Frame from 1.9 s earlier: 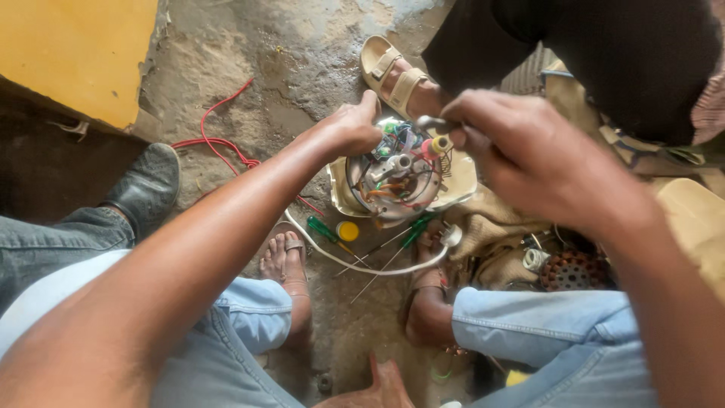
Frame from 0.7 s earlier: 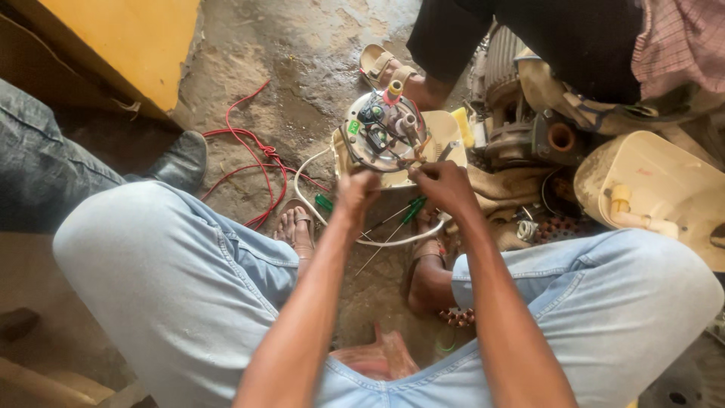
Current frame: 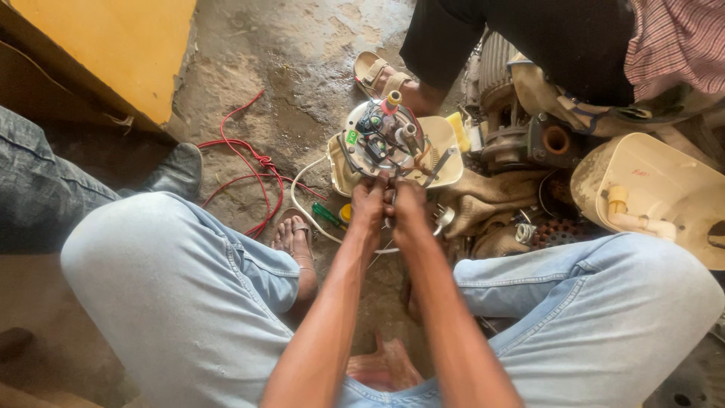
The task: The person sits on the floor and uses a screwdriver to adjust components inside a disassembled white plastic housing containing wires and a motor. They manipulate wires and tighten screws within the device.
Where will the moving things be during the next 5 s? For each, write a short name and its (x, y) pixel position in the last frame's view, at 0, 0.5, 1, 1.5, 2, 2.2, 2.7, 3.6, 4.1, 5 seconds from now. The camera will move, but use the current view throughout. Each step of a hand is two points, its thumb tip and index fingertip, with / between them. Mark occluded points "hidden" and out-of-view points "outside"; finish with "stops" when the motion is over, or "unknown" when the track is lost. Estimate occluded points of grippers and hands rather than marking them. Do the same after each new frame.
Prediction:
steel wrench: (391, 195) (405, 171) (389, 208) (407, 174) (403, 177) (390, 205) (405, 174) (410, 172) (386, 203) (406, 167)
left hand: (383, 172)/(390, 180) (378, 169)/(385, 173) (380, 168)/(390, 180) (376, 172)/(384, 173) (381, 172)/(389, 174) (379, 172)/(384, 178) (378, 172)/(385, 173) (377, 169)/(385, 171) (370, 168)/(378, 178) (372, 166)/(372, 169)
right hand: (397, 177)/(389, 181) (404, 174)/(411, 173) (390, 174)/(379, 182) (409, 179)/(406, 185) (401, 173)/(397, 190) (397, 182)/(383, 191) (402, 173)/(413, 179) (402, 170)/(407, 175) (387, 175)/(376, 184) (398, 167)/(421, 179)

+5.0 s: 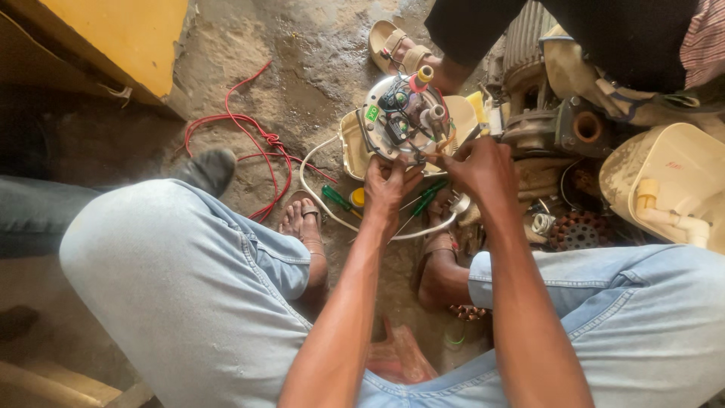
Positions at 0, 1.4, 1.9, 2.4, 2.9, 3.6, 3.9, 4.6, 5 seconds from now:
steel wrench: (441, 158) (443, 160) (416, 180) (420, 180) (421, 182) (444, 160) (450, 147) (394, 188) (435, 162)
left hand: (402, 154)/(400, 156) (403, 155)/(401, 163) (397, 161)/(394, 168) (402, 155)/(400, 165) (447, 101)/(422, 77) (449, 105)/(435, 100) (447, 99)/(435, 96) (445, 92)/(438, 95) (443, 94)/(433, 99)
right hand: (433, 157)/(455, 171) (446, 163)/(450, 158) (415, 188)/(411, 179) (428, 187)/(426, 176) (423, 186)/(415, 186) (448, 160)/(447, 167) (448, 153)/(449, 160) (411, 167)/(392, 175) (442, 164)/(436, 183)

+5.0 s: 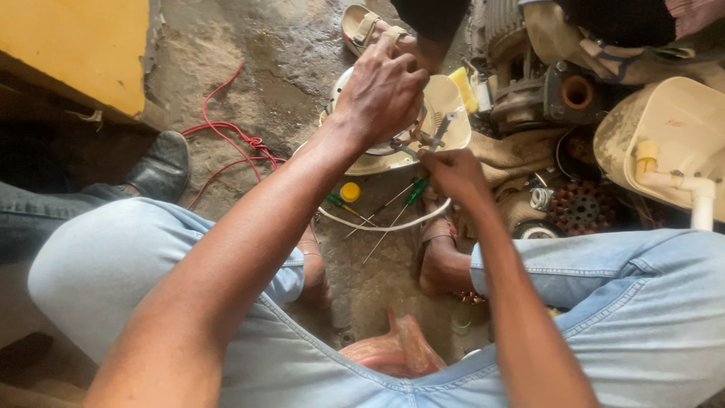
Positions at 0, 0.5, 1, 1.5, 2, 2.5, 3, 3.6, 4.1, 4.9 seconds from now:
steel wrench: (416, 154) (424, 145) (423, 141) (424, 146) (373, 168) (409, 159) (409, 151) (393, 169) (396, 212) (409, 177)
left hand: (413, 81)/(405, 87) (420, 84)/(415, 88) (420, 82)/(411, 93) (417, 83)/(412, 93) (415, 83)/(404, 95) (426, 79)/(413, 92) (424, 87)/(406, 101) (411, 86)/(409, 92) (404, 97)/(366, 33) (412, 100)/(402, 76)
right hand: (423, 156)/(420, 175) (425, 150)/(432, 149) (424, 140)/(436, 157) (422, 146)/(441, 166) (364, 169)/(350, 184) (415, 164)/(420, 201) (416, 157)/(429, 175) (393, 171)/(390, 199) (399, 203)/(382, 233) (418, 191)/(413, 202)

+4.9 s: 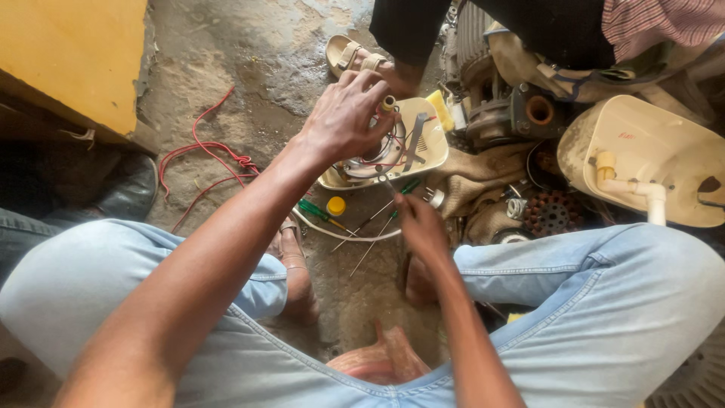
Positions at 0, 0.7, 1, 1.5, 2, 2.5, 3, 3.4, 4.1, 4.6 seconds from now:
steel wrench: (392, 189) (398, 171) (396, 173) (395, 174) (399, 170) (350, 192) (389, 183) (404, 168) (399, 170) (351, 187)
left hand: (390, 118)/(381, 98) (394, 116)/(399, 90) (394, 106)/(396, 87) (396, 102)/(396, 90) (398, 112)/(399, 97) (396, 110)/(394, 99) (397, 110)/(398, 96) stops
right hand: (400, 201)/(397, 212) (401, 172)/(407, 188) (402, 173)/(404, 195) (395, 180)/(379, 198) (407, 170)/(413, 186) (361, 174)/(346, 189) (392, 190)/(384, 194) (412, 173)/(412, 176) (404, 176)/(413, 194) (348, 197)/(343, 197)

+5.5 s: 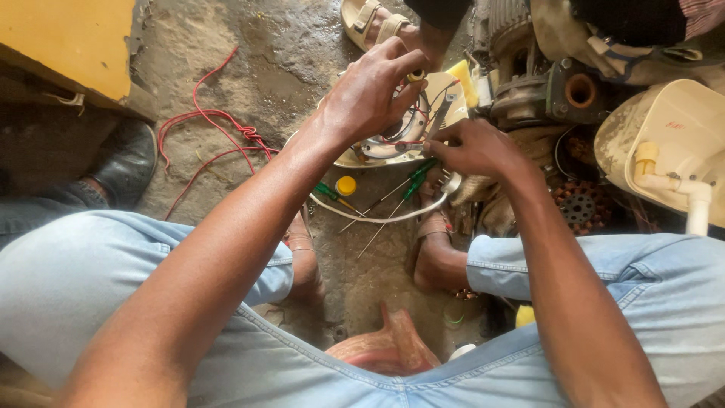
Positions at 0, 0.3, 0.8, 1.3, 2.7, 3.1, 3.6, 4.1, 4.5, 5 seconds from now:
steel wrench: (418, 147) (405, 171) (359, 184) (410, 158) (314, 126) (362, 142) (389, 145) (347, 154) (368, 174) (387, 158)
round metal appliance unit with wires and pipes: (385, 118) (386, 120) (387, 118) (382, 119) (374, 92) (365, 95) (378, 104) (374, 105) (376, 114) (376, 114)
left hand: (420, 88)/(424, 66) (419, 88)/(424, 68) (421, 90)/(425, 67) (419, 89)/(423, 66) (376, 39)/(371, 38) (375, 46)/(378, 36) (407, 65)/(411, 45) (413, 72)/(407, 58) (417, 80)/(414, 63) (417, 80)/(421, 65)
right hand: (432, 148)/(435, 147) (403, 171)/(398, 182) (369, 181)/(360, 187) (417, 163)/(407, 177) (321, 116)/(303, 132) (369, 146)/(356, 153) (400, 152)/(386, 161) (355, 142)/(339, 153) (370, 165)/(352, 173) (392, 162)/(380, 177)

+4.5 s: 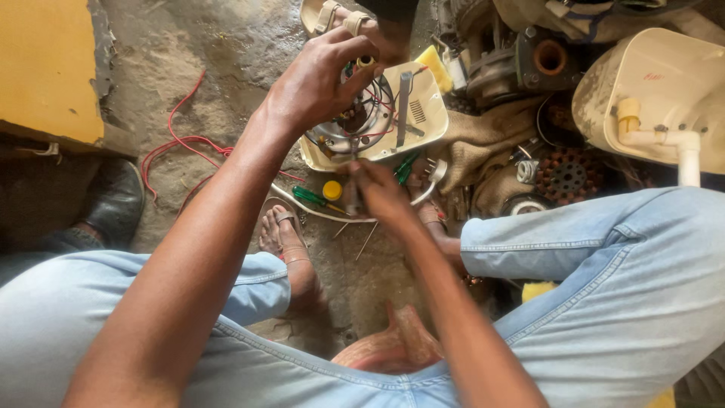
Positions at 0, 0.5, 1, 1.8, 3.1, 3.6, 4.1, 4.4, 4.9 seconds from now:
steel wrench: (352, 172) (369, 153) (379, 147) (365, 177) (393, 106) (378, 68) (396, 127) (396, 98) (384, 73)
round metal appliance unit with wires and pipes: (347, 111) (346, 111) (345, 114) (343, 115) (334, 115) (329, 114) (338, 122) (332, 113) (330, 113)
left hand: (381, 71)/(376, 53) (380, 70)/(382, 55) (382, 74)/(386, 59) (376, 92)/(361, 68) (355, 86)/(346, 77) (361, 88)/(347, 71) (381, 87)/(363, 72) (378, 88)/(361, 68) (374, 91)/(357, 72)
right hand: (352, 163)/(337, 174) (373, 157)/(365, 173) (384, 149)/(387, 163) (368, 187)/(355, 203) (402, 104)/(401, 102) (390, 87)/(386, 95) (398, 123)/(394, 130) (398, 109)/(412, 108) (396, 105)/(392, 89)

